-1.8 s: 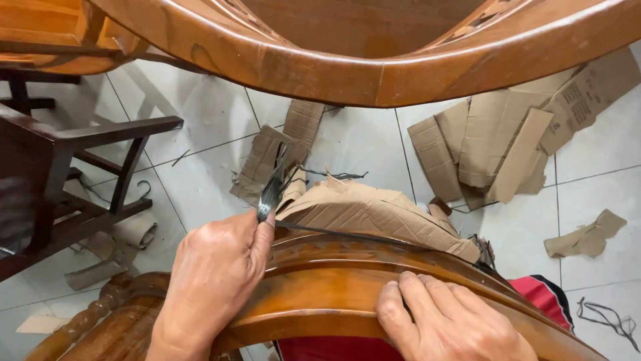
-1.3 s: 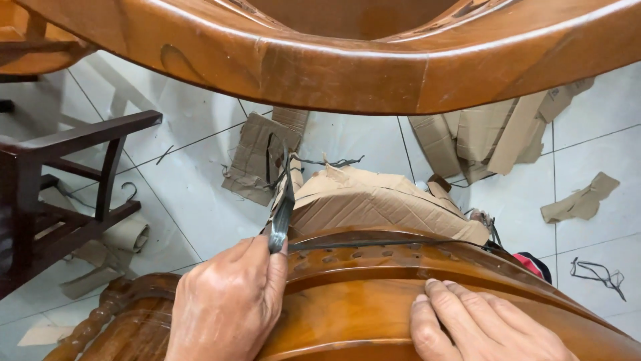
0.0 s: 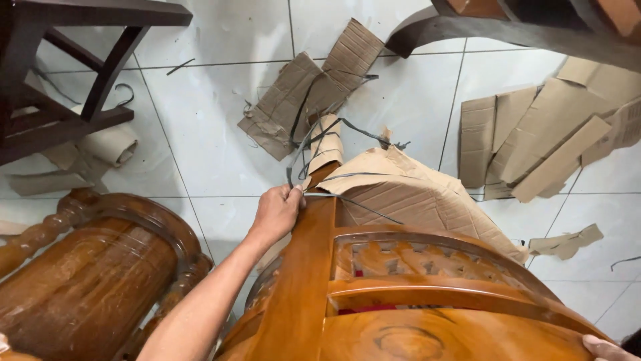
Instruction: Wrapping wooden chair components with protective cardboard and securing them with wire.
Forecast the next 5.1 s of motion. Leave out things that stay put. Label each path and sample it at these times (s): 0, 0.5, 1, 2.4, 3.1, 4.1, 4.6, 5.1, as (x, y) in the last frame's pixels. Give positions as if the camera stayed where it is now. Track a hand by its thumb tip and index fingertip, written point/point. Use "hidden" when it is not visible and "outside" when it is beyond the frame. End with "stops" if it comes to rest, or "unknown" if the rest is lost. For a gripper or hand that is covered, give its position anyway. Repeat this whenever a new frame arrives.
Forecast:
black plastic tying cord: (298, 180) (297, 192) (291, 196) (307, 190) (284, 202) (266, 266) (274, 274) (280, 278)
left hand: (297, 189)/(304, 208) (299, 206)/(309, 220) (298, 207)/(310, 221) (285, 208)/(285, 179) (285, 201)/(290, 210) (261, 272)/(270, 274) (270, 279)/(278, 282) (279, 286)/(286, 288)

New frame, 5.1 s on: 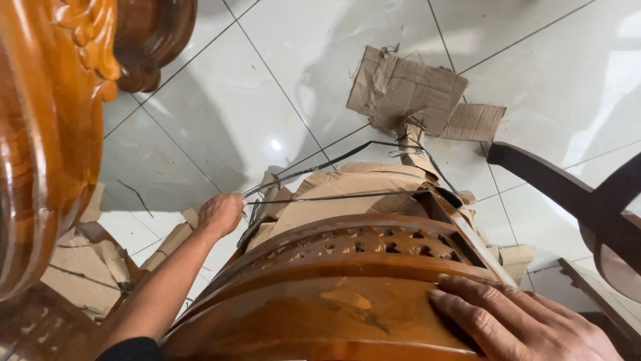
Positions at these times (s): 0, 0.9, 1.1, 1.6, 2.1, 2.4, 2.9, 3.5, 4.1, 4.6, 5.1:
black plastic tying cord: (246, 196) (239, 189) (238, 190) (252, 170) (271, 178) (271, 179) (272, 168) (312, 116) (295, 154) (286, 156) (309, 190)
left hand: (240, 202)/(240, 207) (234, 197)/(235, 207) (235, 196)/(237, 205) (240, 198)/(228, 179) (303, 341)/(294, 304) (321, 359)/(294, 304) (289, 326)/(298, 306) (286, 318)/(296, 305) (290, 317)/(297, 307) (289, 224)/(303, 210) (308, 194)/(309, 192)
right hand: (470, 339)/(429, 295) (373, 195)/(368, 177) (368, 196)/(366, 179) (372, 193)/(371, 180) (378, 191)/(368, 171) (376, 193)/(367, 170) (368, 200)/(365, 164) (365, 187)/(348, 167) (346, 203)/(329, 182) (346, 197)/(337, 195) (351, 205)/(341, 196)

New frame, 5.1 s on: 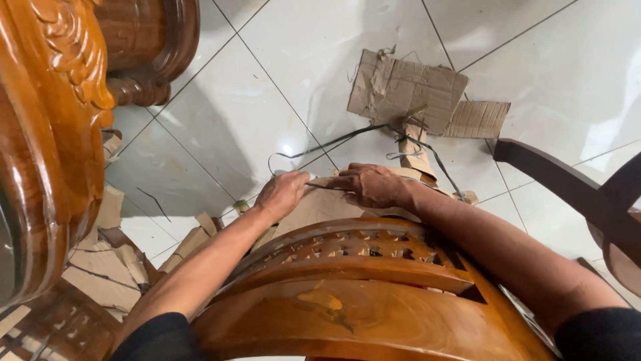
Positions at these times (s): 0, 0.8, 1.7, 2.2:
black plastic tying cord: (306, 183) (291, 188) (310, 178) (313, 183)
left hand: (306, 188)/(307, 187) (299, 194)/(291, 198) (312, 179)/(300, 191) (315, 183)/(298, 192)
right hand: (345, 197)/(337, 188) (466, 355)/(443, 309) (471, 325)/(466, 251) (494, 313)/(474, 257)

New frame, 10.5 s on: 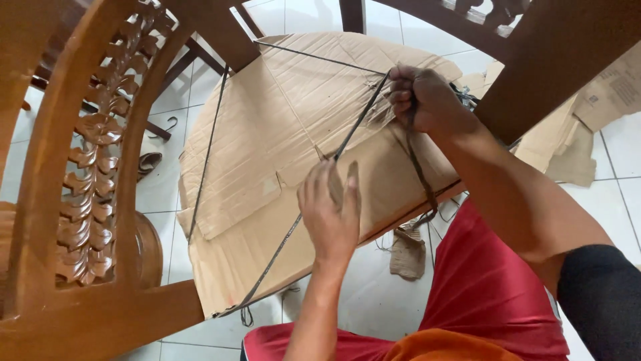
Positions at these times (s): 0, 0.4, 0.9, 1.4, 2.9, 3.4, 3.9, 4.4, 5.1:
black plastic tying cord: (346, 145) (358, 90) (371, 62) (356, 64) (358, 81) (357, 103) (348, 100) (333, 137) (332, 145)
left hand: (353, 182)/(337, 164) (351, 103)/(354, 106) (361, 79)/(361, 74) (354, 71)/(352, 78) (361, 77)/(359, 66) (346, 76)/(355, 98) (336, 70)/(357, 88) (237, 145)/(212, 146) (273, 123)/(263, 116)
right hand: (400, 69)/(401, 73) (414, 13)/(406, 15) (394, 24)/(380, 25) (408, 22)/(400, 22) (369, 84)/(353, 60) (361, 98)/(361, 90) (344, 133)/(354, 127) (330, 172)/(331, 162) (316, 185)/(324, 179)

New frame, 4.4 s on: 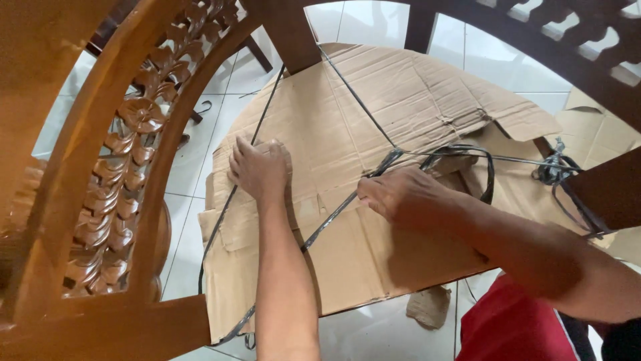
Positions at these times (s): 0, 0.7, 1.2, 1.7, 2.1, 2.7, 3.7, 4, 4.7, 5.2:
black plastic tying cord: (381, 168) (379, 178) (372, 181) (393, 176) (386, 172) (368, 169) (322, 136) (323, 194) (286, 188) (276, 140)
left hand: (274, 145)/(247, 139) (319, 135)/(311, 125) (391, 179)/(403, 158) (403, 188)/(393, 193) (388, 179)/(386, 195) (345, 168)/(362, 179) (300, 167)/(319, 175) (279, 158)/(293, 178) (271, 155)/(270, 159) (268, 158)/(270, 155)
right hand: (368, 205)/(371, 193) (351, 216)/(360, 211) (365, 197)/(370, 200) (385, 151)/(379, 139) (390, 152)/(383, 138) (389, 182)/(395, 168) (369, 111)/(348, 104) (355, 161)/(341, 139) (324, 249)/(324, 250) (288, 138)/(279, 128)

